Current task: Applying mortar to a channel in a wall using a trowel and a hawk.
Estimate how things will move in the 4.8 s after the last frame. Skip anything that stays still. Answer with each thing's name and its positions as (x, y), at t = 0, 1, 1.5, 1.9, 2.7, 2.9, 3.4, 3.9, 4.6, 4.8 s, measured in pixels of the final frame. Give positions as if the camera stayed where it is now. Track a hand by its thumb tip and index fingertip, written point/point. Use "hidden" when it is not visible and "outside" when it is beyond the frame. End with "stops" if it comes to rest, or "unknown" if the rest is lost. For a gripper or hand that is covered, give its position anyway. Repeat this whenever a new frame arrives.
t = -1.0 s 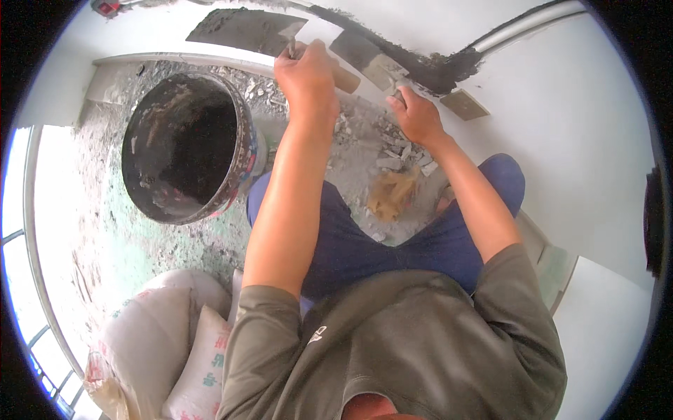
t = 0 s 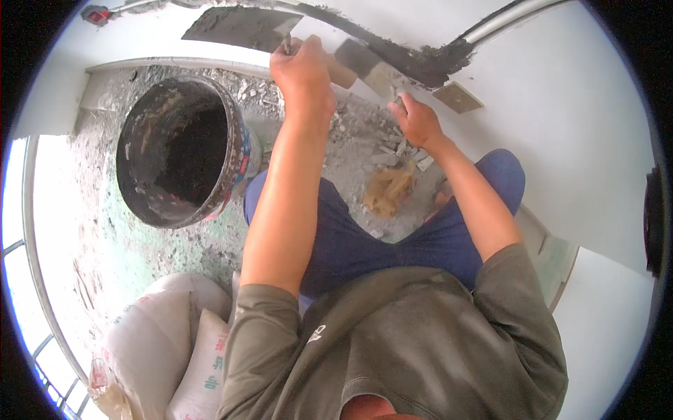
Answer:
wide flat trowel with wooden handle: (258, 31) (268, 26) (264, 28) (257, 31) (266, 27) (272, 25) (273, 26) (277, 30) (185, 160) (164, 180)
narrow metal trowel: (379, 73) (424, 68) (419, 64) (432, 70) (442, 83) (447, 76) (437, 84) (497, 76) (239, 151) (182, 138)
left hand: (316, 38)/(309, 44) (325, 38)/(315, 43) (319, 38)/(312, 41) (313, 39)/(302, 46) (322, 36)/(312, 40) (329, 37)/(316, 41) (330, 39)/(317, 42) (329, 36)/(315, 40) (217, 187)/(211, 181) (179, 211)/(176, 211)
right hand: (391, 106)/(400, 96) (431, 111)/(442, 98) (423, 108)/(433, 95) (433, 116)/(446, 106) (458, 123)/(466, 108) (463, 114)/(471, 102) (454, 127)/(463, 119) (522, 125)/(527, 113) (294, 184)/(278, 161) (233, 155)/(228, 147)

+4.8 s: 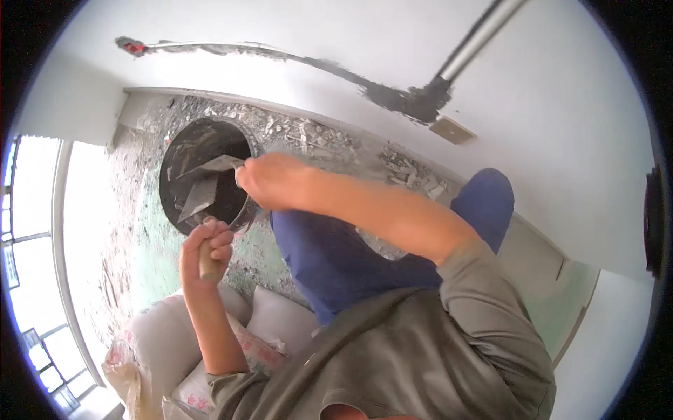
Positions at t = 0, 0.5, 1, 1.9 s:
wide flat trowel with wooden handle: (201, 202) (189, 213) (209, 212) (218, 211)
narrow metal trowel: (216, 165) (223, 162) (285, 137) (253, 196)
left hand: (212, 226)/(210, 226) (190, 237)/(186, 230) (185, 222)/(181, 218) (231, 246)/(247, 240)
right hand: (256, 187)/(253, 180) (255, 195)/(261, 184) (309, 183)/(307, 161) (356, 188)/(341, 176)

